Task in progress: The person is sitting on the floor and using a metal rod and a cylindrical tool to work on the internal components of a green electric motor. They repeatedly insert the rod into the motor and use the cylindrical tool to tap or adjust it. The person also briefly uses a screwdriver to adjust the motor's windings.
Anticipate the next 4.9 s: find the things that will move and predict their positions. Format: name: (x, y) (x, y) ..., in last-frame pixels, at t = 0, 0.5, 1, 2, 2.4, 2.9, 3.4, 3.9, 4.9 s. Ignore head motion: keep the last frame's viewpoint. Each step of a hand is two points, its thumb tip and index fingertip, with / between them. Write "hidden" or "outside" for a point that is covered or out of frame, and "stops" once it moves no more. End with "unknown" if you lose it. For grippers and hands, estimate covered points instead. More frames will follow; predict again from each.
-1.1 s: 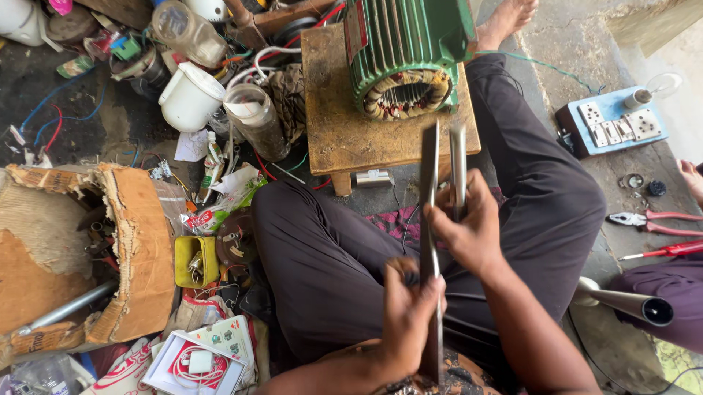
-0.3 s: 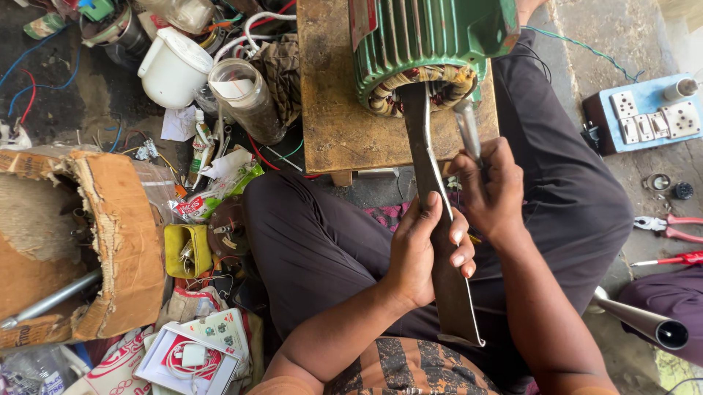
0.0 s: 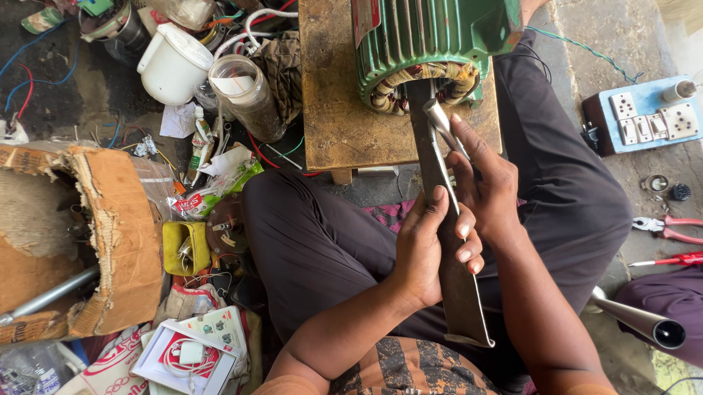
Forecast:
short shiny steel cylinder rod: (450, 137) (453, 139) (471, 128) (460, 127) (497, 121) (459, 129) (485, 133) (481, 135) (459, 144)
left hand: (435, 187)/(453, 197) (434, 190)/(455, 201) (435, 185)/(453, 200) (438, 189)/(454, 199) (430, 192)/(449, 205) (433, 188)/(449, 201) (445, 196)/(456, 205) (447, 203)/(457, 211) (448, 207)/(460, 218)
right hand: (456, 156)/(468, 116) (460, 155)/(463, 123) (477, 140)/(480, 118) (476, 143)/(474, 119) (498, 140)/(510, 113) (478, 146)/(480, 122) (489, 147)/(501, 120) (482, 151)/(497, 124) (462, 155)/(472, 129)

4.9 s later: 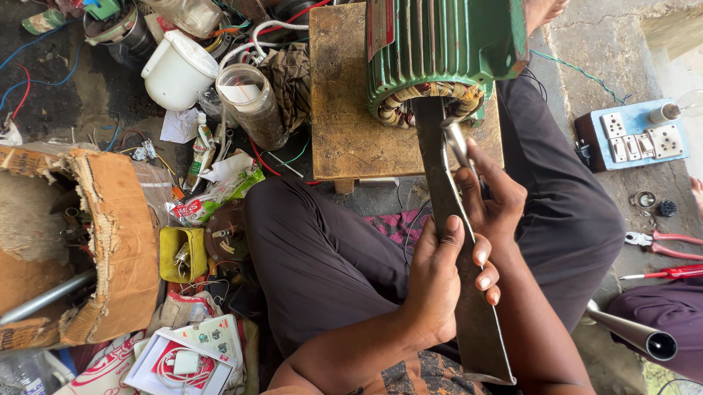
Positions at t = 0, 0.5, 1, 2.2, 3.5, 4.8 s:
short shiny steel cylinder rod: (462, 156) (483, 152) (484, 151) (478, 147) (466, 167) (473, 167)
right hand: (466, 167)/(476, 141) (479, 166)/(494, 142) (482, 168)/(500, 144) (484, 159)/(490, 131) (463, 178)/(476, 151) (466, 176)/(480, 147)

